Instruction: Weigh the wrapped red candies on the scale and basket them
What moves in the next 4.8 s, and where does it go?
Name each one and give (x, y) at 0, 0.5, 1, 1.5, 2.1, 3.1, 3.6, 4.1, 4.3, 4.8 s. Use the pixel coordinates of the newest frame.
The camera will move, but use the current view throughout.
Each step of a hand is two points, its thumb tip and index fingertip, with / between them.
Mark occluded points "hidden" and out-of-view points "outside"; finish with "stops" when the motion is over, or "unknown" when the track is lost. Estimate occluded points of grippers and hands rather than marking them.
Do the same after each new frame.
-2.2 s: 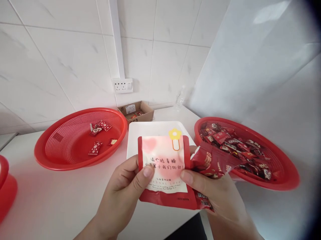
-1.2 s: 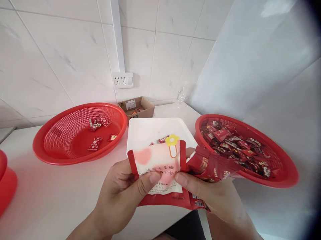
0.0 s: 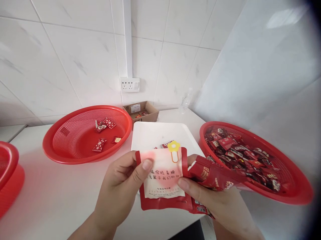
square red and cream packet with yellow flower: (163, 179) (169, 141) (165, 135) (168, 135) stops
dark red packet with gold emblem and white patterned back: (215, 176) (205, 147) (190, 141) (155, 163) (139, 153) (143, 147) (154, 153) (162, 157) (162, 162) (168, 167)
small bright red candy with white label: (202, 209) (191, 167) (180, 154) hidden hidden (182, 143) (186, 144) stops
left hand: (152, 157)/(158, 160) (130, 137)/(131, 129) (148, 146)/(147, 136) (153, 155)/(145, 159) (131, 143)/(124, 137) (140, 139)/(135, 139) (151, 143)/(146, 141) (167, 161)/(153, 143) (169, 163)/(152, 146) (174, 174)/(153, 142)
right hand: (177, 172)/(176, 173) (176, 144)/(178, 143) (173, 138)/(175, 135) unknown

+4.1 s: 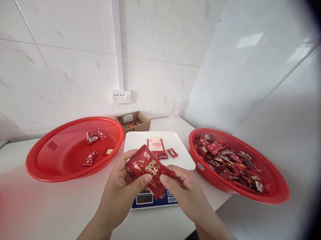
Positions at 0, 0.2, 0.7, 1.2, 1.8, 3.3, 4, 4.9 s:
dark red packet with gold emblem and white patterned back: (149, 167) (149, 172) (154, 177) (152, 178) (156, 179) (155, 181) (150, 165) (156, 177)
left hand: (153, 170)/(141, 154) (153, 173)/(140, 157) (158, 183)/(141, 153) (157, 180)/(133, 149) (161, 196)/(140, 150) (167, 199)/(142, 152) (148, 169)/(153, 155) (164, 179)/(165, 175)
right hand: (158, 173)/(157, 188) (159, 179)/(154, 188) (163, 179)/(163, 197) (160, 193)/(150, 202) (159, 197)/(155, 211) (164, 193)/(162, 208) (164, 180)/(166, 185) (159, 182)/(166, 191)

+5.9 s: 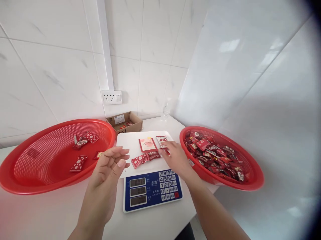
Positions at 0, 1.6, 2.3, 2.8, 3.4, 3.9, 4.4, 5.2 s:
dark red packet with gold emblem and white patterned back: (162, 142) (156, 144) stops
red candy with white dots: (139, 161) (152, 154) (154, 154) (154, 154) (154, 154) (154, 154) (154, 154) (154, 150)
narrow dark red candy with silver ends: (153, 155) (153, 155) (153, 155) (153, 155) (153, 155) (113, 161) (71, 167) (68, 160)
large red plastic basket: hidden hidden (24, 211) (30, 190) (33, 180) stops
right hand: (161, 149)/(160, 144) (157, 148)/(154, 143) (195, 162)/(195, 158) (195, 163)/(195, 159) (195, 162)/(194, 158) (196, 162)/(194, 158) (194, 162)/(192, 155) (168, 154)/(164, 156)

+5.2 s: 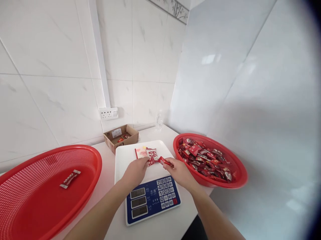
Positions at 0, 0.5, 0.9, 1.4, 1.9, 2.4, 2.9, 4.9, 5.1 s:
square red and cream packet with yellow flower: (141, 153) (141, 153) (141, 153) (141, 153) (141, 155) (142, 158) (143, 166) hidden hidden
dark red packet with gold emblem and white patterned back: (152, 154) (152, 154) (152, 154) (152, 154) (151, 156) (155, 166) (161, 165) (78, 190) (78, 190)
red candy with white dots: (151, 161) (145, 177) (153, 175) (140, 173) (94, 200) (40, 232) stops
small bright red candy with white label: (165, 162) (157, 175) (158, 191) (144, 184) (112, 187) (87, 189) stops
left hand: (152, 163)/(151, 159) (150, 173)/(146, 161) (150, 183)/(162, 189) (137, 179)/(139, 185) unknown
right hand: (163, 163)/(160, 165) (155, 179)/(162, 188) (160, 193)/(164, 210) (154, 186)/(154, 192) (146, 164)/(143, 153) (150, 150)/(147, 158) (159, 161)/(159, 155) (187, 162)/(188, 159) (188, 163)/(188, 162)

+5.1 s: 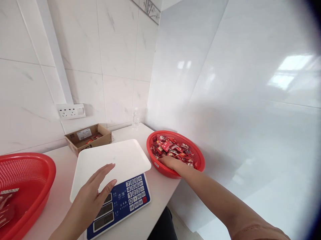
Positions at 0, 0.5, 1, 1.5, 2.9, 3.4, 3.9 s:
small red candy with white circle: hidden hidden (124, 164) (119, 171) (114, 165) stops
crimson candy with black calligraphy on white: hidden (161, 146) (115, 179) (94, 166) (104, 197) (108, 193) (95, 175)
crimson candy with black calligraphy on white: hidden hidden hidden hidden (124, 191) (131, 201) (123, 181)
left hand: (113, 178)/(115, 166) (109, 179)/(110, 169) (110, 179)/(108, 166) (89, 171)/(87, 159) (99, 181)/(98, 191) (91, 194)/(102, 204) (88, 176)/(90, 191)
right hand: (159, 160)/(160, 158) (157, 140)/(157, 138) (118, 164)/(120, 160) (120, 161)/(120, 158) (106, 197)/(115, 204) (115, 187)/(124, 206) (121, 181)/(116, 167)

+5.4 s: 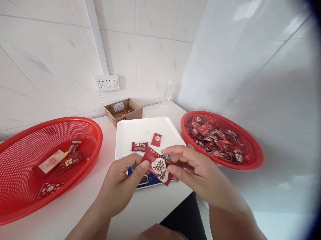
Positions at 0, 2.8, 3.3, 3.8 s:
crimson candy with black calligraphy on white: (158, 165) (154, 142) hidden hidden
dark red candy with rectangular white label: hidden hidden (151, 157) (143, 154)
red candy with flower pattern and white edges: hidden (201, 118) (157, 139) (161, 152)
small bright red candy: hidden hidden (175, 141) (184, 149)
right hand: (167, 164)/(159, 153) (204, 121)/(205, 120) (161, 142)/(164, 140) (166, 150)/(170, 145)

